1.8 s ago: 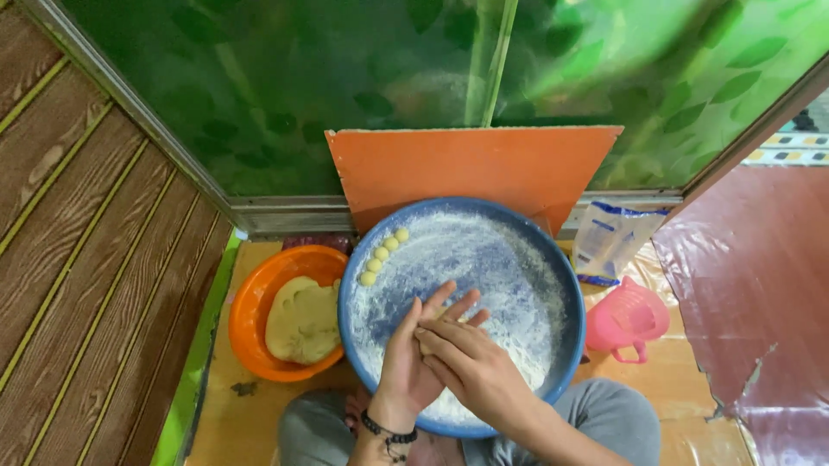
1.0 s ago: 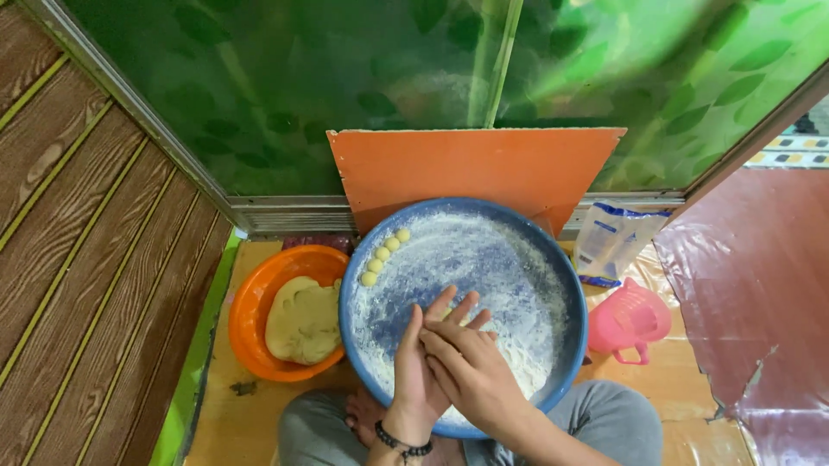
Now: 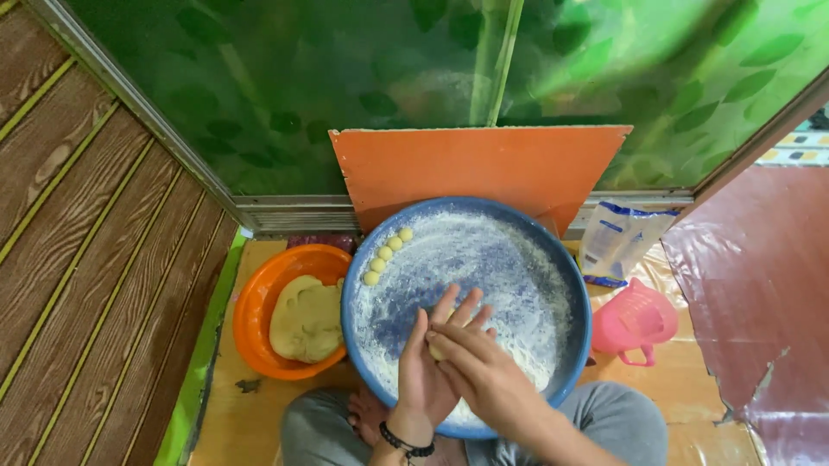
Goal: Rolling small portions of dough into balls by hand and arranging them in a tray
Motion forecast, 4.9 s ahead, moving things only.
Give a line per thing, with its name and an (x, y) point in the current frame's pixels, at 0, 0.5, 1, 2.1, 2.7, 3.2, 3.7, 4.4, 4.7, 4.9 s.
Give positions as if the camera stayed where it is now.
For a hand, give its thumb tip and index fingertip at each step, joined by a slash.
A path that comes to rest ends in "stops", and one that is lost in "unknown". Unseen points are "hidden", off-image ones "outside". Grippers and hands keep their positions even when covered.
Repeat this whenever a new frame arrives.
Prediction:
left hand: (419, 313)/(452, 285) (414, 307)/(448, 282) (413, 306)/(448, 287) (422, 300)/(465, 290) (421, 304)/(461, 296) (428, 306)/(468, 300) (423, 307)/(464, 300) (411, 305)/(453, 287) stops
right hand: (441, 369)/(430, 341) (426, 393)/(421, 339) (437, 375)/(427, 338) (445, 364)/(431, 340) (441, 368)/(427, 334) (447, 368)/(434, 335) (443, 366)/(433, 335) (425, 375)/(423, 326) (440, 371)/(423, 338) (438, 366)/(431, 338)

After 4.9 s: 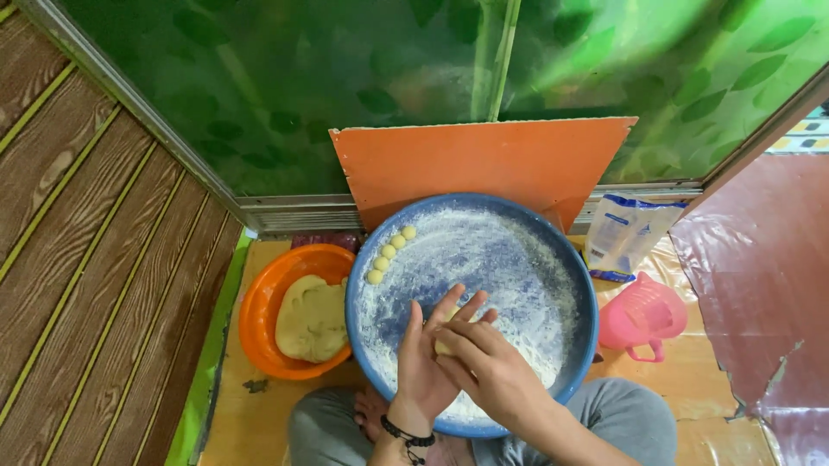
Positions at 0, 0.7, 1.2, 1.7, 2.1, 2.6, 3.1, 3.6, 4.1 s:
small yellow dough ball: (443, 346) hidden hidden (436, 328) (438, 330) (441, 325) (437, 323) (442, 329) (448, 332)
left hand: (412, 303)/(462, 285) (397, 303)/(449, 276) (411, 300)/(457, 279) (412, 288)/(443, 272) (409, 285)/(450, 259) (430, 288)/(438, 255) (432, 303)/(424, 260) (434, 305)/(423, 257) (420, 303)/(435, 256)
right hand: (441, 365)/(434, 337) (435, 370)/(419, 339) (431, 377)/(419, 335) (452, 345)/(449, 301) (450, 352)/(447, 305) (459, 349)/(463, 303) (457, 357)/(464, 313) (452, 362)/(463, 308) (448, 352)/(447, 311)

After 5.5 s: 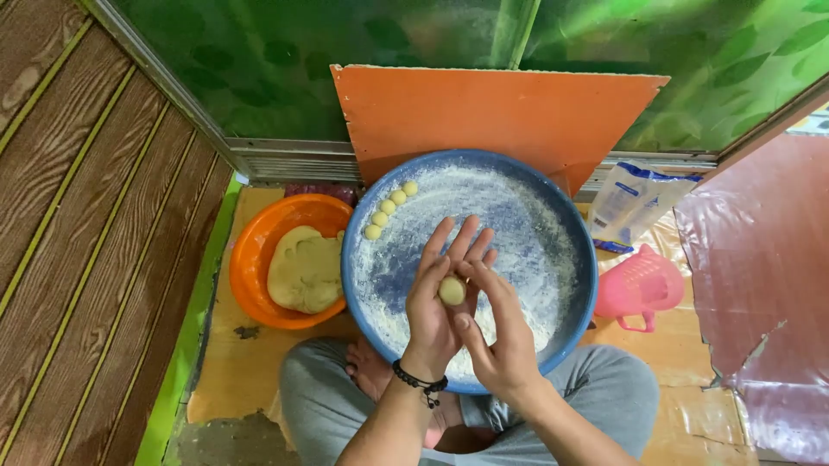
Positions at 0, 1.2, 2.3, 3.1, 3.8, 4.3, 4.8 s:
left hand: (446, 261)/(451, 219) (424, 244)/(480, 224) (429, 243)/(485, 232) (429, 239)/(484, 234) (428, 236)/(483, 229) (415, 238)/(475, 222) (411, 240)/(470, 221)
right hand: (455, 319)/(465, 270) (451, 318)/(454, 279) (451, 324)/(451, 284) (453, 324)/(446, 282) (456, 318)/(439, 295) (445, 312)/(449, 263) (445, 317)/(443, 289)

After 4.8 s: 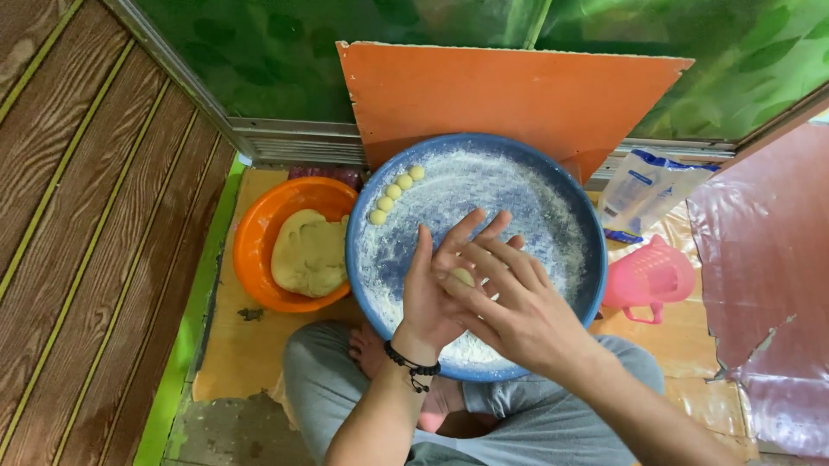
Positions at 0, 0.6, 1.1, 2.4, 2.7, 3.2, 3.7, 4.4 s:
small yellow dough ball: (460, 278) (444, 288) (446, 291) (447, 176) (439, 175) stops
irregular palm-sized dough lump: hidden hidden hidden (445, 263) (445, 263) (445, 263) (444, 267) (489, 269)
left hand: (417, 227)/(478, 209) (397, 233)/(456, 206) (403, 237)/(467, 209) (364, 297)/(376, 279) (369, 307)/(380, 291) (397, 304)/(402, 298) (431, 302)/(440, 265) (479, 278)/(477, 261)
right hand: (452, 306)/(450, 278) (480, 297)/(478, 249) (455, 320)/(455, 269) (443, 181)/(436, 164) (439, 176)/(427, 163) (435, 180)/(422, 161) (452, 296)/(456, 253) (482, 280)/(488, 260)

